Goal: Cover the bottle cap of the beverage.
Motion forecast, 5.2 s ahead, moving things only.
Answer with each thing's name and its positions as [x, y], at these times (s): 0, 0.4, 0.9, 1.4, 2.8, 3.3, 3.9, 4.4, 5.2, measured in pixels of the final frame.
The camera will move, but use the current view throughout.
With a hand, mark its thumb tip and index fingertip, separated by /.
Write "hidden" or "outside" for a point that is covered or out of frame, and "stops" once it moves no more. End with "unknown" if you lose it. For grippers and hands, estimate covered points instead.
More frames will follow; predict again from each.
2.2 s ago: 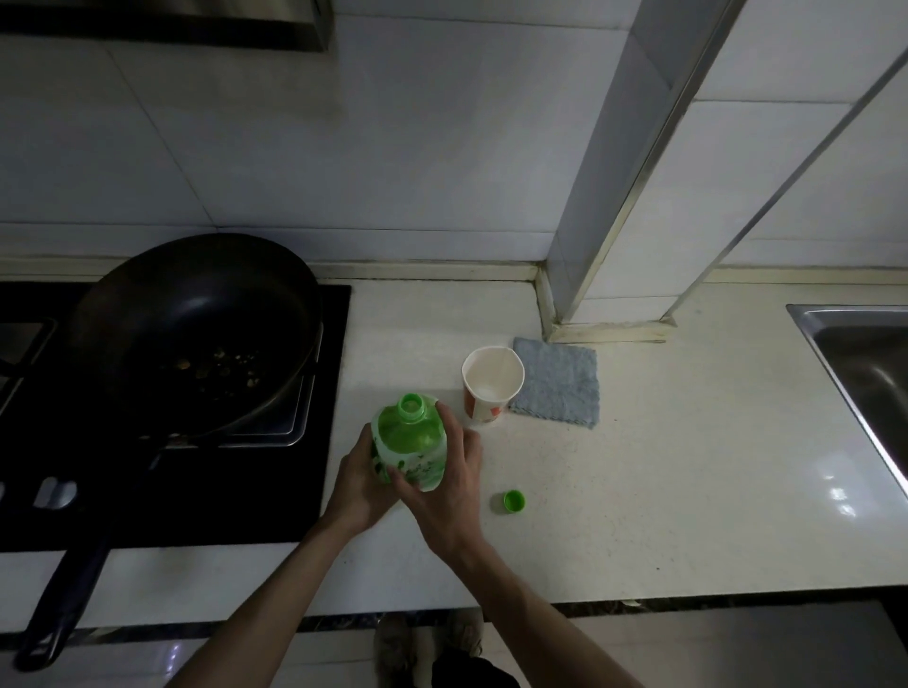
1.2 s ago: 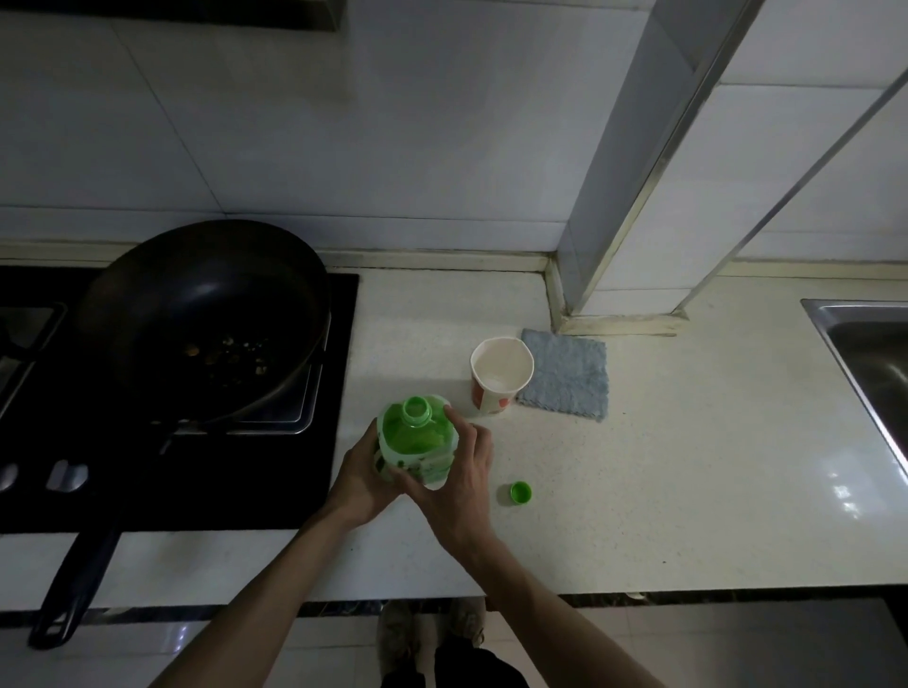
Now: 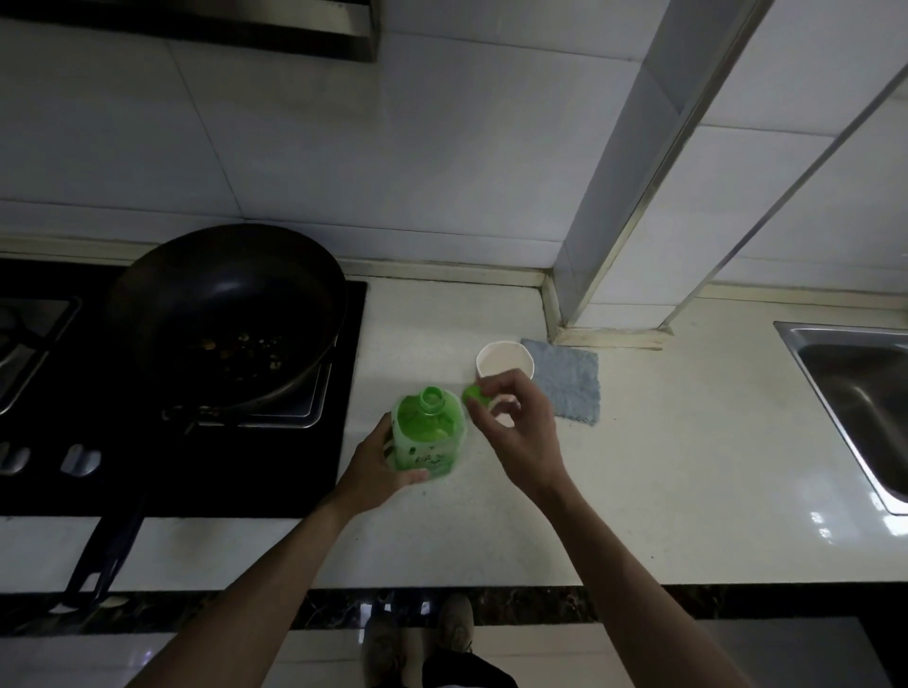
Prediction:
green bottle cap: [475, 396] [432, 394] [432, 398] [430, 396] [432, 401] [435, 398] [432, 399] [436, 400] [447, 382]
left hand: [426, 478]/[417, 417] [428, 476]/[416, 419] [432, 473]/[417, 416] [430, 474]/[416, 415] [430, 477]/[417, 413] [429, 475]/[419, 412] [432, 476]/[420, 413] [432, 477]/[422, 417] [384, 436]/[396, 437]
right hand: [469, 400]/[480, 397] [423, 403]/[435, 380] [422, 404]/[421, 381] [424, 420]/[408, 366] [429, 413]/[418, 388] [410, 412]/[419, 382] [414, 404]/[433, 396] [412, 409]/[438, 395] [422, 445]/[441, 374]

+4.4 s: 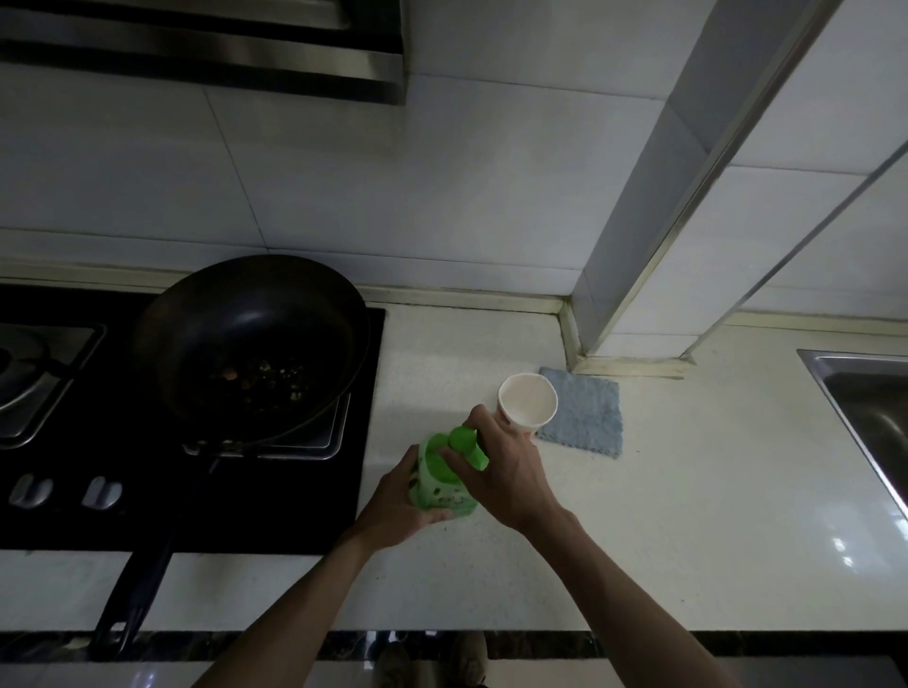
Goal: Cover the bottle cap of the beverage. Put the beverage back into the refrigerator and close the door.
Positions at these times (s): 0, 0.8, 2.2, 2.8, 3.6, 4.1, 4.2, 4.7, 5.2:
green tea bottle: [445, 475] [449, 462] [21, 399] hidden hidden hidden hidden hidden hidden
green bottle cap: [463, 440] [461, 424] outside hidden hidden hidden hidden hidden hidden
left hand: [456, 515]/[445, 453] [406, 472]/[418, 472] outside/[131, 436] unknown
right hand: [439, 450]/[465, 434] [448, 486]/[467, 413] [3, 432]/outside unknown

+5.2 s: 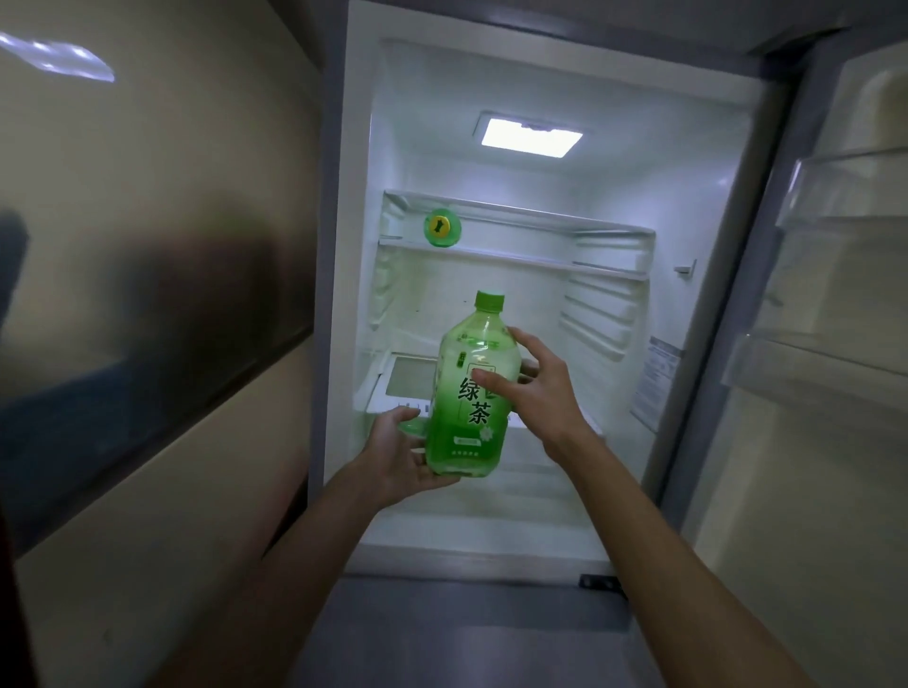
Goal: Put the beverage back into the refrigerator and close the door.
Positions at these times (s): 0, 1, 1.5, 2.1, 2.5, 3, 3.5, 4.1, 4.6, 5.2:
green tea bottle: [472, 394] [449, 346] [444, 338] stops
green bottle cap: [490, 302] [461, 284] [451, 281] stops
left hand: [427, 415]/[452, 443] [450, 381]/[436, 368] [449, 372]/[440, 356] [427, 363]/[419, 349] [438, 376]/[423, 368] [428, 405]/[408, 402] [437, 423]/[411, 413] [486, 575]/[436, 544] outside/[416, 632] outside
right hand: [472, 380]/[498, 330] [450, 332]/[467, 305] [441, 326]/[459, 298] [449, 337]/[457, 333] [471, 375]/[479, 367] [477, 402]/[490, 396] [494, 432]/[505, 419] [608, 580]/[602, 544] outside/[636, 645] outside

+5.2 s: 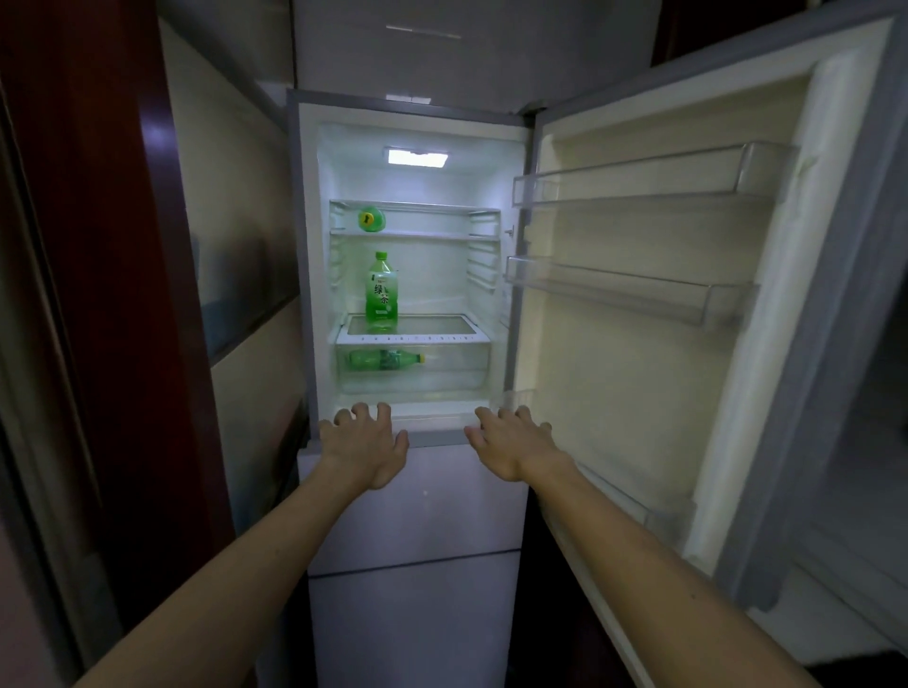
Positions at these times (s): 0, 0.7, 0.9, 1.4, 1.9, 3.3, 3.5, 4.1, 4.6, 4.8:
upper refrigerator door: [667, 312] [667, 312] [667, 312] [684, 298] [679, 304] [504, 252] [477, 247] [430, 257] [429, 250] [431, 248]
left hand: [402, 430]/[378, 409] [541, 443]/[507, 426] [594, 449]/[557, 434] [858, 516]/[797, 419] [888, 518]/[848, 421] [491, 463]/[424, 393] [444, 447]/[374, 383] [360, 390]/[302, 348] [325, 324]/[282, 312] [316, 325]/[279, 312]
right hand: [473, 426]/[484, 423] [660, 389]/[660, 363] [824, 348]/[817, 341] outside outside [442, 214]/[476, 135] [405, 226]/[423, 166] [301, 230]/[324, 177] [277, 238]/[288, 190] [273, 245]/[287, 195]

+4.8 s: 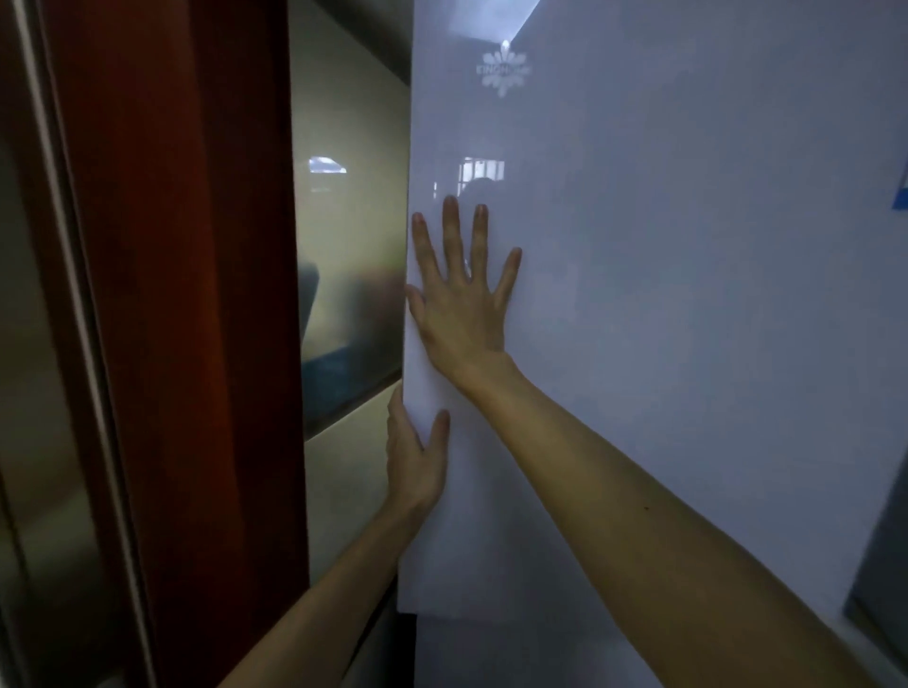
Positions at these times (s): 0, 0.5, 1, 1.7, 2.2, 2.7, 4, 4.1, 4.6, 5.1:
upper refrigerator door: [653, 305] [622, 296] [610, 294] [599, 302] [613, 296] [652, 337] stops
left hand: [446, 404]/[406, 376] [451, 391]/[415, 367] [456, 379]/[426, 358] [462, 369]/[433, 357] [457, 374]/[435, 356] [451, 420]/[442, 384] outside/[422, 660] outside/[389, 684] outside unknown
right hand: [404, 287]/[430, 217] [416, 280]/[435, 221] [426, 276]/[444, 225] [433, 276]/[449, 227] [434, 280]/[447, 227] [481, 406]/[488, 355] outside outside unknown

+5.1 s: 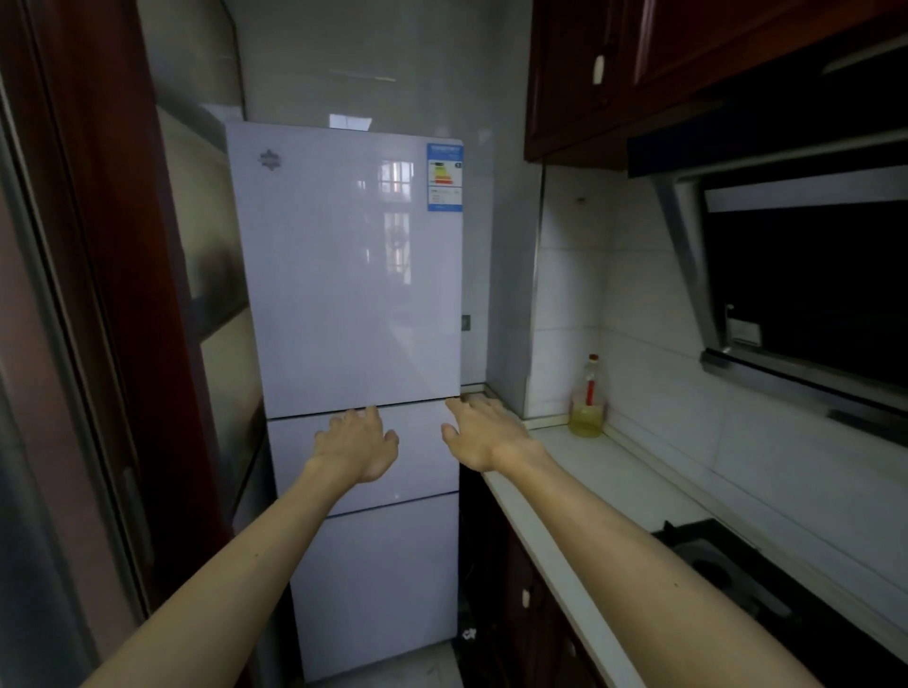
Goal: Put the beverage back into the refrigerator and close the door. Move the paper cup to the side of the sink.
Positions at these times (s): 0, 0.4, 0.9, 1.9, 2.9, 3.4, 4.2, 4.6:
left hand: [388, 429]/[369, 427] [520, 476]/[492, 463] [805, 551]/[754, 517] outside unknown
right hand: [447, 422]/[452, 404] [576, 471]/[579, 449] outside unknown

